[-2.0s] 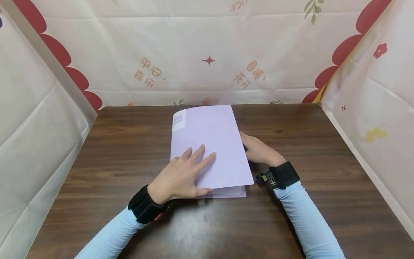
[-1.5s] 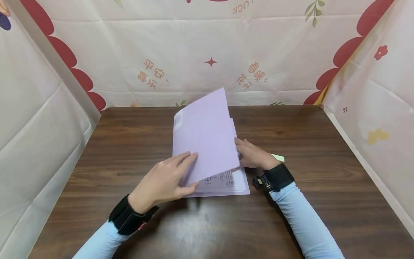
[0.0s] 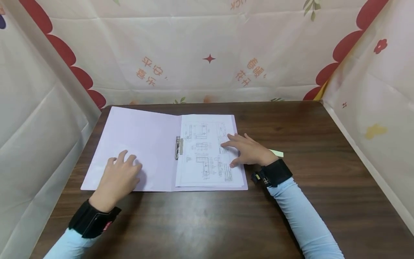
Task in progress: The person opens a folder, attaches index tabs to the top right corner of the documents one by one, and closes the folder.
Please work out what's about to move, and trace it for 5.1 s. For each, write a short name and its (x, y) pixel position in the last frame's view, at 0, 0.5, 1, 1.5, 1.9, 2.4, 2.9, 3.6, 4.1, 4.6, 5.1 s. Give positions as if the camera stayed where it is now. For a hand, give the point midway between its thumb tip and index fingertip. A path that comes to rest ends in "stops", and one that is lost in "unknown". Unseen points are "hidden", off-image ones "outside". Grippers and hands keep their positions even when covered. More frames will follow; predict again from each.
green index tab pad: (276, 153) (276, 153) (270, 152) (261, 143) (259, 146) (262, 143) (264, 146) (266, 144) stops
green index tab: hidden hidden hidden hidden hidden hidden hidden (277, 138) (294, 129) (264, 121) (233, 118)
left hand: (146, 174) (196, 163) (208, 156) (207, 156) (207, 155) (224, 157) (266, 158) (266, 159) (269, 156) (234, 159) (224, 166)
right hand: (232, 156) (236, 151) (275, 148) (266, 142) (268, 144) (273, 137) (273, 139) (284, 137) (294, 130) (264, 122) (238, 115)

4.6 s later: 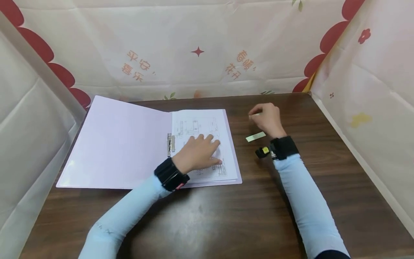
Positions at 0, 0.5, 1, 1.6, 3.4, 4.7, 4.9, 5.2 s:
green index tab: (255, 114) (224, 113) (223, 112) (223, 112) (228, 111) (132, 101) (134, 102) (122, 106)
technical drawing sheet: (202, 145) (202, 145) (202, 145) (202, 145) (201, 140) (148, 142) (148, 141) (145, 145)
left hand: (227, 153) (216, 161) (216, 161) (217, 161) (201, 165) (173, 171) (187, 167) (183, 167)
right hand: (256, 116) (229, 110) (226, 111) (230, 110) (233, 141) (228, 161) (228, 162) unknown

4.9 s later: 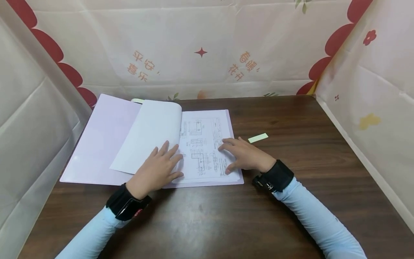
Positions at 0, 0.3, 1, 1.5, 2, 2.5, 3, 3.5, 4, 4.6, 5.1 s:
green index tab: (138, 101) (127, 104) stops
green index tab: hidden hidden hidden hidden hidden hidden hidden (268, 135) (278, 127) (263, 125) (226, 114)
left hand: (188, 166) (184, 166) (203, 162) (204, 162) (206, 163) (234, 164) (256, 154) (257, 153) (258, 153) (231, 159) (221, 167)

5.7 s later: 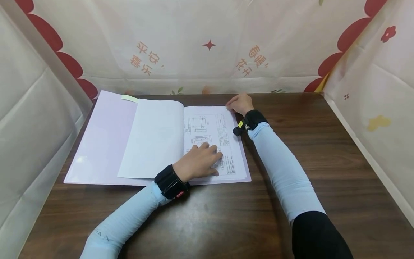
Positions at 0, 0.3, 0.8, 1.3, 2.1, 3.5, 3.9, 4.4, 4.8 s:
green index tab: (229, 109) (228, 109) (229, 108) (229, 108) (234, 107) (238, 102) (187, 67) (139, 95) (138, 96)
technical drawing sheet: (212, 142) (212, 142) (212, 142) (212, 142) (212, 142) (210, 137) (183, 125) (158, 139) (155, 138)
left hand: (227, 166) (227, 166) (227, 166) (226, 166) (227, 165) (201, 163) (173, 168) (162, 176) (161, 181)
right hand: (234, 106) (233, 106) (237, 106) (238, 106) (245, 113) (240, 148) (237, 160) stops

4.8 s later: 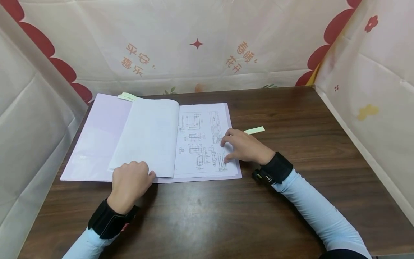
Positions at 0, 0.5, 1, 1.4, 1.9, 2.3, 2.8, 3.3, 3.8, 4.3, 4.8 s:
green index tab: hidden hidden hidden hidden hidden hidden hidden (273, 124) (280, 118) (277, 118) (241, 112)
left hand: (153, 177) (187, 152) (200, 148) (202, 150) (214, 147) (253, 144) (257, 145) (257, 144) (258, 144) (248, 142) (222, 159)
right hand: (229, 154) (252, 129) (260, 132) (261, 131) (265, 123) (266, 124) (266, 129) (275, 127) (281, 121) (278, 120) (244, 115)

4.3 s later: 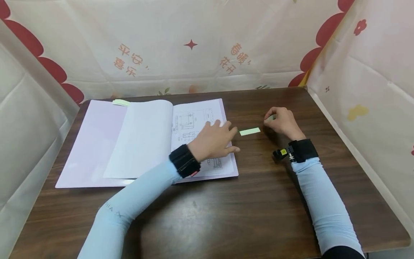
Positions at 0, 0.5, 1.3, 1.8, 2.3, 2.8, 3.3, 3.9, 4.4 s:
green index tab: (270, 118) (236, 113) (215, 107) (217, 108) (218, 108) (221, 107) (225, 107) stops
left hand: (243, 142) (216, 159) (215, 160) (215, 160) (215, 160) (215, 159) (215, 160) (210, 163) (196, 167)
right hand: (271, 120) (239, 116) (220, 105) (221, 105) (226, 105) (228, 105) (225, 131) (227, 156) (224, 144)

